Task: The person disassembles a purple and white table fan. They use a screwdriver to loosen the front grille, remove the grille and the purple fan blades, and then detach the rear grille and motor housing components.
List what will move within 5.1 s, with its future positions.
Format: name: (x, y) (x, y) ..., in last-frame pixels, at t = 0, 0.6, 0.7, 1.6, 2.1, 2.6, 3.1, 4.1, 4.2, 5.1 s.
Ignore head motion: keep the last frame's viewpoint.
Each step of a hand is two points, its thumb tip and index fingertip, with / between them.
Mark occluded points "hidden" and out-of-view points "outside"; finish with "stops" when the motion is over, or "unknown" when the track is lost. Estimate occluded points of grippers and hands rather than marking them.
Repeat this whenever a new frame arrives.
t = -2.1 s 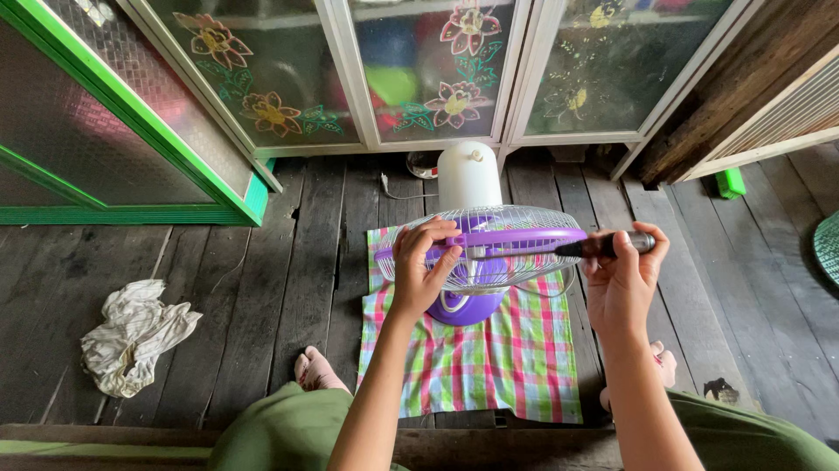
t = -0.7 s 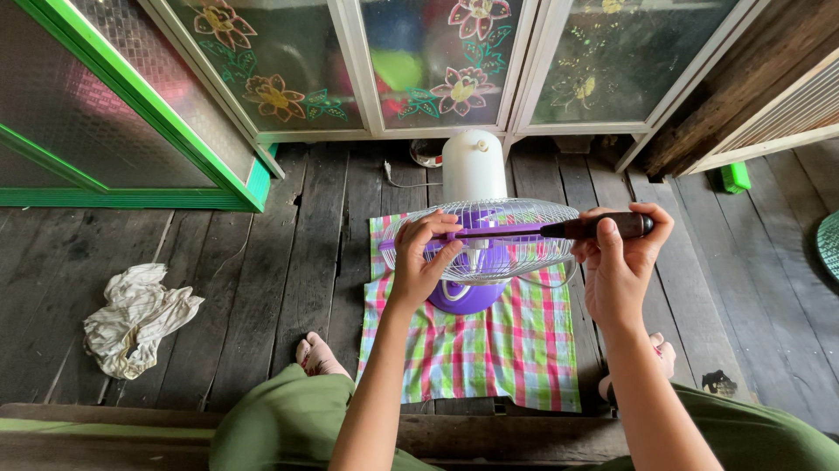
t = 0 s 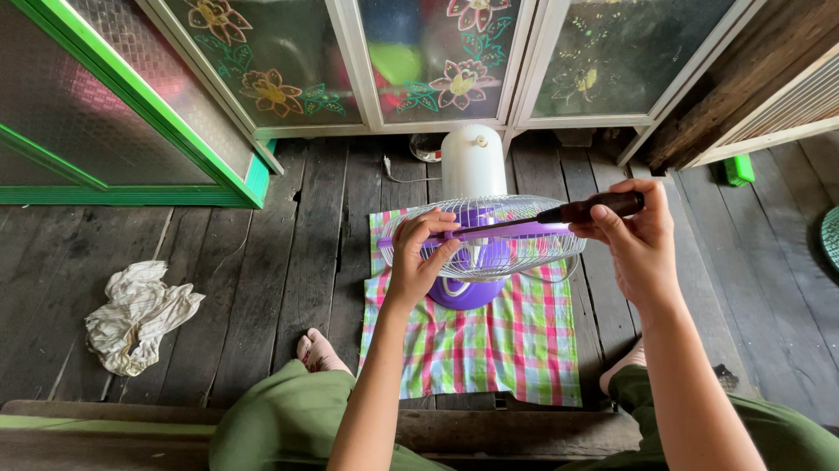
right hand: (599, 209)/(617, 192) (600, 227)/(611, 208) (599, 219)/(601, 201) (596, 239)/(597, 214) (587, 235)/(584, 223) (585, 219)/(582, 205) (597, 204)/(587, 222) (595, 207)/(587, 216) (591, 219)/(585, 212) (588, 228)/(583, 216)

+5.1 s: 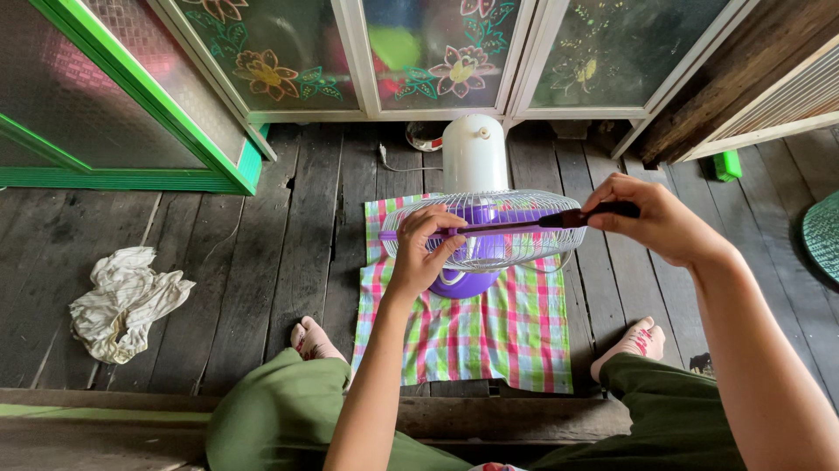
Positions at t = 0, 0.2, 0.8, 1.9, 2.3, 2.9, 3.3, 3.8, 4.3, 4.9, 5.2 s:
right hand: (591, 223)/(586, 212) (591, 227)/(584, 196) (588, 219)/(582, 213) (586, 229)/(580, 200) (578, 216)/(572, 229) (591, 220)/(576, 217) (590, 211)/(584, 235) (589, 218)/(581, 207) (589, 221)/(581, 225) (588, 212)/(575, 227) (581, 250)/(573, 220)

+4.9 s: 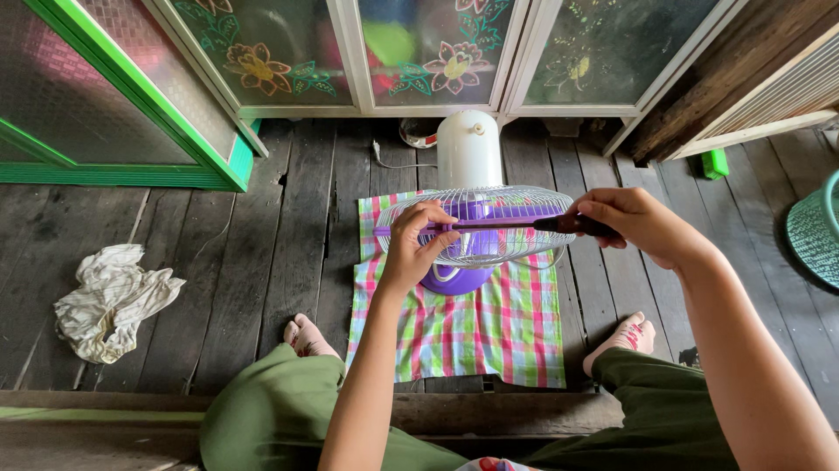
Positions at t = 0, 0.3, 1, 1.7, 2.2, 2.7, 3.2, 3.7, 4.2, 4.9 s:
dark-handled screwdriver: (545, 224) (544, 226) (542, 228) (541, 223) (542, 230) (542, 231) (543, 227) (500, 326) (476, 337) (440, 339)
left hand: (459, 234)/(453, 225) (460, 235)/(453, 224) (460, 236)/(454, 224) (461, 237)/(455, 225) (461, 236)/(454, 225) (462, 236)/(455, 225) (461, 234)/(455, 222) (460, 232)/(452, 221) (466, 242)/(458, 231) (472, 244)/(474, 226)
right hand: (582, 205)/(569, 221) (575, 243)/(568, 213) (567, 237)/(563, 219) (563, 225)/(565, 211) (565, 217)/(568, 235) (561, 233)/(565, 242) (557, 243)/(563, 219) (505, 339)/(507, 333) (472, 355)/(467, 346) (456, 312)/(445, 297)

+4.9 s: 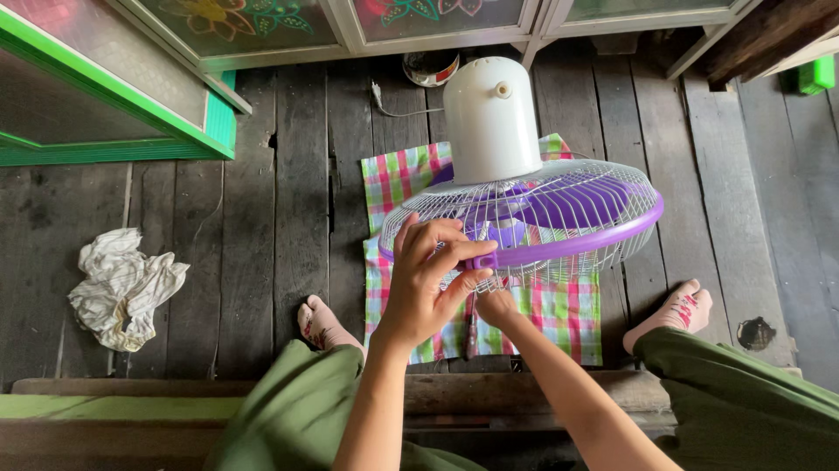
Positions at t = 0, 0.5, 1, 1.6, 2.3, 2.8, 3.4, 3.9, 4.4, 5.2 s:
white wire front grille: (527, 264) (527, 264) (527, 264) (527, 264) (530, 220) (524, 223) (521, 217) (527, 222) (536, 226) (617, 275)
purple plastic rim ring: (522, 249) (522, 249) (535, 219) (541, 182) (535, 185) (531, 196) (532, 196) (536, 195) (534, 190) (543, 195)
purple and white table fan: (498, 196) (498, 196) (503, 191) (505, 168) (490, 165) stops
left hand: (491, 272)/(492, 249) (495, 276)/(494, 249) (504, 238)/(498, 204) (531, 150)/(521, 123) (526, 129)/(516, 121) (517, 148)/(509, 135) (523, 154)/(518, 143) (528, 158)/(520, 140) stops
right hand: (483, 291)/(469, 275) (486, 280)/(473, 263) (482, 285)/(474, 264) (488, 299)/(480, 270) (557, 185)/(593, 150) (538, 193)/(585, 162) (550, 192)/(593, 157) (555, 204)/(599, 174) (546, 210)/(587, 181) (682, 258)/(721, 237)

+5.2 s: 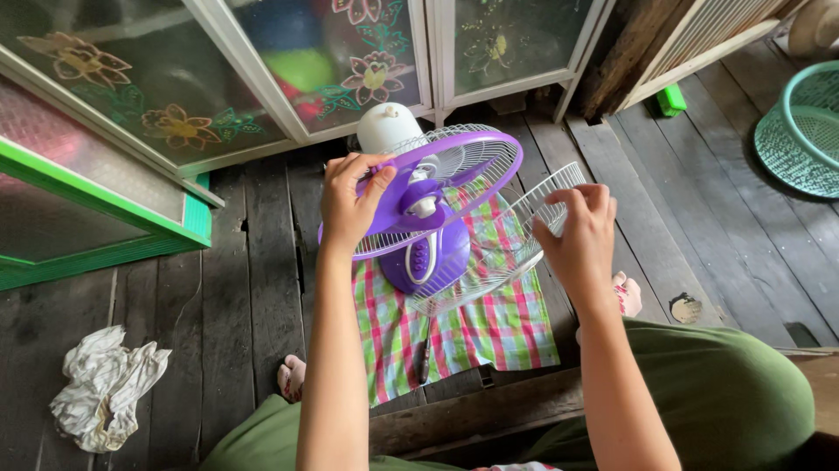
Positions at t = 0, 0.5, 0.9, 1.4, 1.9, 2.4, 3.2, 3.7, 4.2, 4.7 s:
white wire front grille: (501, 249) (550, 228) (563, 188) (573, 187) (566, 180) (561, 183) (547, 183) stops
purple plastic rim ring: (419, 195) (435, 187) (439, 180) (445, 175) (448, 171) (437, 180) (438, 173) (409, 185) (395, 199) (394, 197)
left hand: (395, 169)/(391, 159) (384, 171)/(379, 157) (377, 176)/(372, 162) (385, 182)/(373, 175) (390, 181)/(374, 175) (376, 189)/(364, 186) (377, 178)/(370, 169) (374, 176)/(368, 165) (367, 185)/(355, 166) (352, 183)/(344, 176)
right hand: (536, 224)/(553, 202) (570, 228)/(586, 214) (574, 209)/(587, 206) (584, 228)/(598, 229) (583, 235)/(590, 239) (580, 240)/(586, 241) (530, 233)/(532, 227) (442, 175)/(448, 132) (428, 150)/(427, 140) (430, 156)/(435, 146)

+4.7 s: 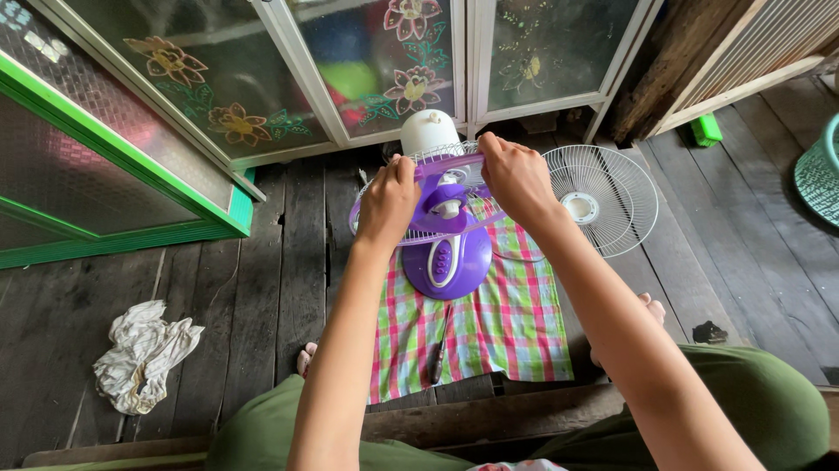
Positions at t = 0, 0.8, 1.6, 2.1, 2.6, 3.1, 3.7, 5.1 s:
white wire front grille: (587, 203) (587, 203) (587, 203) (587, 203) (587, 203) (587, 203) (587, 203) (587, 228)
purple plastic rim ring: (447, 196) (453, 209) (448, 211) (450, 211) (451, 222) (450, 225) (589, 202) (665, 357)
left hand: (411, 179)/(405, 172) (413, 175)/(416, 180) (401, 185)/(403, 186) (400, 179)/(406, 181) (404, 186)/(407, 184) (420, 202)/(418, 187) (498, 228)/(492, 210) (528, 277)/(526, 278)
right hand: (485, 162)/(490, 153) (495, 168)/(490, 157) (489, 175)/(488, 172) (489, 172)/(490, 170) (490, 174)/(492, 172) (494, 174)/(499, 170) (693, 174)/(702, 176) (716, 310)/(710, 309)

